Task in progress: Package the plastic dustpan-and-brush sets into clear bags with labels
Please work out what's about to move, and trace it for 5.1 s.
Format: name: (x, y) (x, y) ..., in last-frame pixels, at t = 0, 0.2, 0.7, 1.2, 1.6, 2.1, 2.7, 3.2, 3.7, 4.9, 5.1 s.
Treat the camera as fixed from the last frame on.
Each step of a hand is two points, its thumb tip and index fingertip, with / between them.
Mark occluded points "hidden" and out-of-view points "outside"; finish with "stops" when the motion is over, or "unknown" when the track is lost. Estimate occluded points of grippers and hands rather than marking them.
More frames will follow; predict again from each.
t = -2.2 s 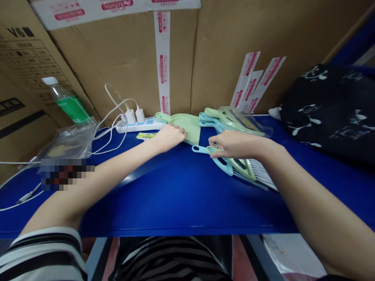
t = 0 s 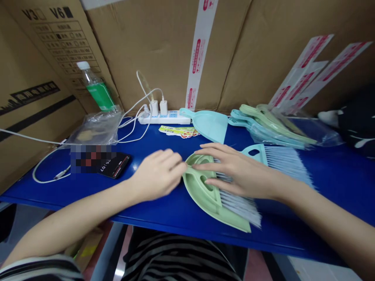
green plastic dustpan: (210, 193) (209, 193) (210, 191) (210, 189) (210, 187) (210, 187) (206, 186) (199, 181) (199, 181) (195, 184) (196, 184)
green hand brush with grey bristles: (217, 191) (214, 191) (210, 189) (209, 187) (208, 186) (208, 186) (200, 181) (193, 178) (193, 177) (187, 179) (188, 179)
light blue hand brush: (264, 158) (264, 158) (264, 158) (264, 158) (264, 158) (264, 158) (270, 157) (276, 168) (279, 169) (270, 162) (270, 162)
yellow-green printed label card: (180, 133) (180, 133) (180, 133) (180, 133) (180, 133) (180, 133) (180, 133) (180, 133) (180, 133) (189, 142) (196, 150)
left hand: (183, 170)/(180, 171) (177, 159)/(172, 168) (182, 165)/(182, 171) (182, 168)/(181, 171) (184, 170)/(181, 172) (182, 171)/(179, 172) (176, 171)/(174, 174) (167, 168)/(157, 175) (177, 164)/(165, 170) (171, 165)/(164, 168) (171, 164)/(164, 167)
right hand: (206, 180)/(191, 172) (204, 187)/(188, 170) (199, 186)/(182, 169) (197, 187)/(177, 167) (196, 186)/(177, 168) (196, 187)/(178, 165) (222, 154)/(213, 150) (242, 153)/(227, 155) (248, 158)/(235, 159) (199, 144)/(202, 148) (202, 163)/(205, 167)

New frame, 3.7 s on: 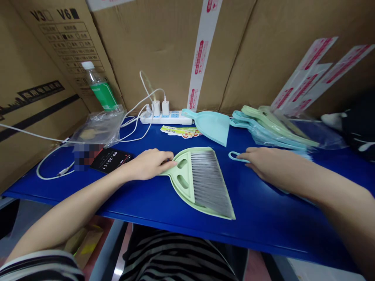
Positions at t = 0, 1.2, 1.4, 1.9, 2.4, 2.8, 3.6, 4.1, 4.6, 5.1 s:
light blue hand brush: (280, 170) (276, 163) stops
yellow-green printed label card: (182, 133) (189, 142) (196, 149) (197, 165) (205, 177) (207, 178) stops
right hand: (249, 158)/(236, 160) (200, 144)/(203, 148) (203, 163)/(205, 167) (200, 181)/(209, 190) (200, 191)/(188, 157) (200, 192)/(191, 159) (200, 186)/(198, 161) (200, 184)/(196, 159) stops

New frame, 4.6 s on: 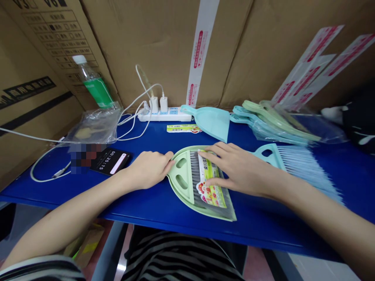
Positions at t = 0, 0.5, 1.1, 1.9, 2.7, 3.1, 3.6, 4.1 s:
clear plastic bag: (95, 127) (95, 127) (95, 127) (95, 127) (95, 127) (95, 127) (93, 126) (96, 137)
left hand: (174, 161)/(167, 165) (174, 161)/(166, 165) (174, 161)/(166, 164) (174, 160)/(166, 164) (164, 148)/(157, 152) (125, 125)/(119, 123) (117, 129)/(114, 131) (123, 130)/(126, 131)
right hand: (201, 183)/(198, 156) (200, 182)/(197, 156) (202, 180)/(199, 154) (222, 149)/(207, 147) (240, 149)/(223, 149) (220, 150)/(203, 146) (208, 147)/(201, 151) (207, 148)/(202, 152)

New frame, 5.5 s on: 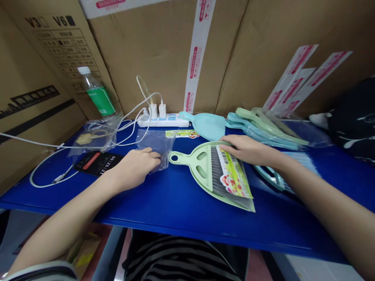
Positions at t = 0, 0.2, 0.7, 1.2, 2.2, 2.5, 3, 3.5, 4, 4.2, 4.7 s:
green plastic dustpan: (216, 172) (216, 172) (217, 172) (219, 160) (212, 174) (209, 173) (202, 175) (199, 176) (199, 175) (200, 175) (200, 178)
green hand brush with grey bristles: (211, 169) (211, 169) (212, 168) (215, 157) (207, 169) (204, 167) (198, 169) (195, 169) stops
yellow-green printed label card: (234, 173) (232, 173) (237, 171) (239, 161) (232, 174) (231, 173) (224, 177) (222, 177) (222, 176) (223, 176) (224, 180)
clear plastic bag: (151, 150) (148, 151) (151, 153) (154, 157) (154, 154) (154, 154) (155, 156) (153, 156) (149, 153) (146, 153) (157, 156)
left hand: (143, 165)/(149, 174) (154, 176)/(153, 171) (165, 169)/(172, 157) (170, 174)/(163, 176) (166, 160)/(158, 162) (171, 174)/(162, 163) (177, 181)/(167, 167) (171, 163)/(170, 168) (163, 163)/(163, 155) (156, 160)/(159, 156) (166, 163)/(169, 164)
right hand: (217, 145)/(220, 152) (216, 144)/(222, 152) (220, 140)/(229, 149) (230, 131)/(237, 137) (220, 140)/(227, 150) (222, 139)/(228, 149) (217, 142)/(223, 152) (214, 143)/(221, 153) (216, 142)/(221, 152) (216, 142)/(223, 152) (217, 142)/(226, 153)

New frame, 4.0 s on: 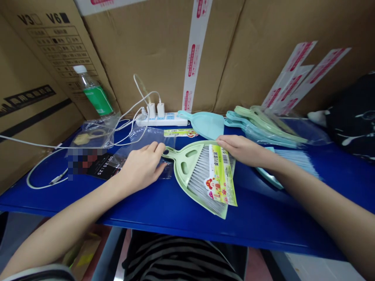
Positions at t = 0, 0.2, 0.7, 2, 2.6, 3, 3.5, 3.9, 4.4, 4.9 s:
green plastic dustpan: (198, 174) (198, 175) (198, 178) (193, 174) (191, 172) (189, 173) (186, 169) stops
green hand brush with grey bristles: (195, 168) (195, 169) (194, 171) (190, 169) (187, 167) (186, 168) (183, 165) stops
yellow-green printed label card: (221, 176) (222, 176) (223, 180) (215, 176) (210, 175) (210, 177) (204, 172) (203, 171) (197, 167) (195, 168)
clear plastic bag: (146, 153) (144, 153) (155, 156) (168, 168) (168, 169) (169, 170) (171, 167) stops
left hand: (161, 162)/(161, 154) (154, 159)/(157, 156) (164, 162)/(167, 164) (149, 149)/(156, 142) (156, 149)/(156, 142) (153, 151)/(159, 143) (146, 149)/(152, 141) (145, 149)/(151, 144) stops
right hand: (215, 141)/(220, 152) (215, 141)/(221, 151) (215, 141)/(225, 152) (210, 143)/(214, 149) (207, 145)/(206, 148) (204, 149)/(203, 148) (202, 151)/(199, 147) (200, 156)/(204, 148) (203, 144)/(208, 143) (200, 151)/(199, 148)

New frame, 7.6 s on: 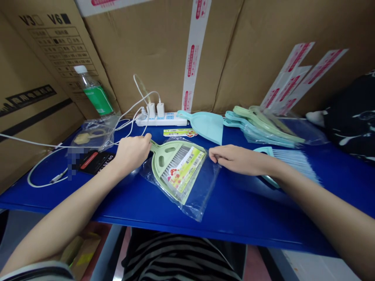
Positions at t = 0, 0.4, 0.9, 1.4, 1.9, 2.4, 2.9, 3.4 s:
green plastic dustpan: (173, 166) (174, 166) (177, 168) (178, 169) (181, 164) (183, 159) (184, 155) (184, 154)
green hand brush with grey bristles: (171, 162) (172, 161) (174, 162) (175, 162) (180, 158) (182, 154) (183, 151) (184, 150)
clear plastic bag: (182, 175) (183, 175) (186, 180) (186, 181) (188, 176) (186, 171) (184, 166) (184, 164)
left hand: (148, 143)/(145, 145) (158, 152)/(154, 155) (156, 155)/(159, 156) (159, 156)/(161, 156) (173, 164)/(171, 146) (171, 187)/(183, 160) (166, 178)/(180, 159) (175, 173)/(175, 164)
right hand: (217, 159)/(217, 163) (209, 153)/(201, 150) (214, 163)/(208, 158) (209, 167)/(216, 162) (214, 173)/(222, 169) (213, 174)/(222, 170) (213, 176)/(221, 172) (207, 173)/(221, 172)

